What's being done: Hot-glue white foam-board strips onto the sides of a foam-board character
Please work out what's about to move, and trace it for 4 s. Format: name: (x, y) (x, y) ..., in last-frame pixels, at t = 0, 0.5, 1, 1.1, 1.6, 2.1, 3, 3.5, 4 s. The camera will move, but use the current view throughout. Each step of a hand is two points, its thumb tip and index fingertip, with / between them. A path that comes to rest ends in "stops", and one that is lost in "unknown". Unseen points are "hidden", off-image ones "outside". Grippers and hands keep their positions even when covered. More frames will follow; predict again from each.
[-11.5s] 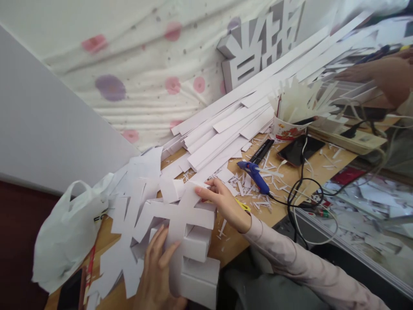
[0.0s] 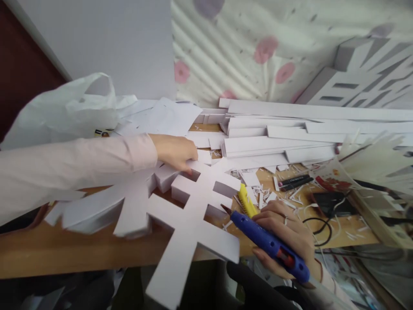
white foam-board character: (165, 211) (175, 248) (192, 218) stops
blue hot glue gun: (270, 245) (291, 218) (278, 218) (280, 222) (269, 215) (269, 212) (307, 189) (300, 182) (279, 205)
left hand: (190, 173)/(185, 170) (190, 188)/(176, 190) (213, 170)/(203, 172) (230, 177)/(227, 177) (247, 186)/(238, 186) (241, 184)/(238, 175) (262, 196)/(260, 174) (259, 196)/(255, 195) (244, 176)/(246, 177)
right hand: (253, 246)/(255, 231) (275, 222)/(277, 217) (267, 221)/(267, 214) (268, 226)/(267, 216) (258, 212)/(270, 213) (260, 197)/(269, 209) (341, 194)/(283, 185) (283, 178)/(275, 190) (268, 208)/(275, 213)

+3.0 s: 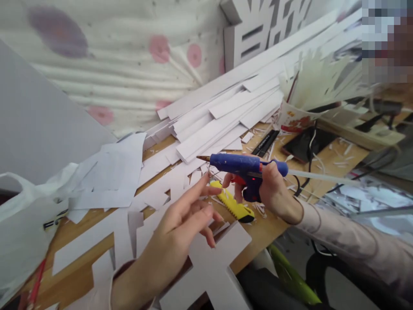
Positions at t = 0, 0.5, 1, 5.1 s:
blue hot glue gun: (245, 168) (238, 162) (244, 191) (226, 204)
left hand: (209, 203)/(208, 173) (209, 203)/(211, 200) (202, 180)/(205, 178) unknown
right hand: (267, 161)/(230, 173) (218, 171)/(225, 183) (235, 202)/(246, 201) (222, 193)/(221, 186)

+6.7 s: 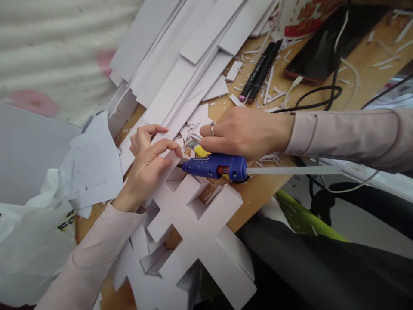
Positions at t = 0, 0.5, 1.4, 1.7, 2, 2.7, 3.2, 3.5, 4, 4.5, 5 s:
white foam-board character: (169, 226) (169, 226) (166, 226) (160, 231) (158, 234) (160, 230) (161, 230) (163, 226) (159, 229) stops
blue hot glue gun: (214, 167) (219, 161) (228, 147) (212, 143) (213, 115) (230, 100) (243, 90) (238, 104) (231, 116) stops
left hand: (165, 159)/(178, 158) (163, 158)/(177, 157) (173, 159)/(160, 141) (177, 162)/(160, 141) (177, 160)/(165, 142) (179, 159)/(156, 134) (177, 158)/(157, 135) stops
right hand: (210, 159)/(208, 148) (211, 153)/(211, 143) (221, 154)/(237, 144) (210, 155)/(226, 147) (210, 140)/(210, 130) (224, 101)/(245, 108) (243, 86)/(259, 113) (245, 94)/(265, 114) (193, 110)/(191, 99) (199, 109)/(197, 98) (206, 110)/(204, 100)

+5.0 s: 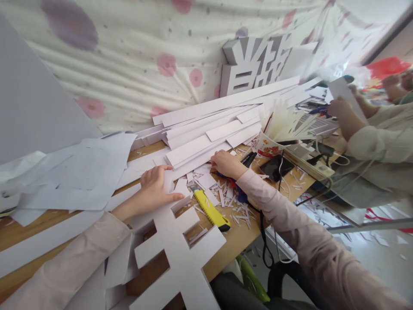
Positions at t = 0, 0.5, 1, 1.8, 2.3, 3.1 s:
right hand: (209, 168)/(210, 161) (204, 190)/(204, 194) (190, 202)/(190, 205) (186, 201)/(189, 201) (187, 198)/(189, 199) (189, 199)/(188, 198)

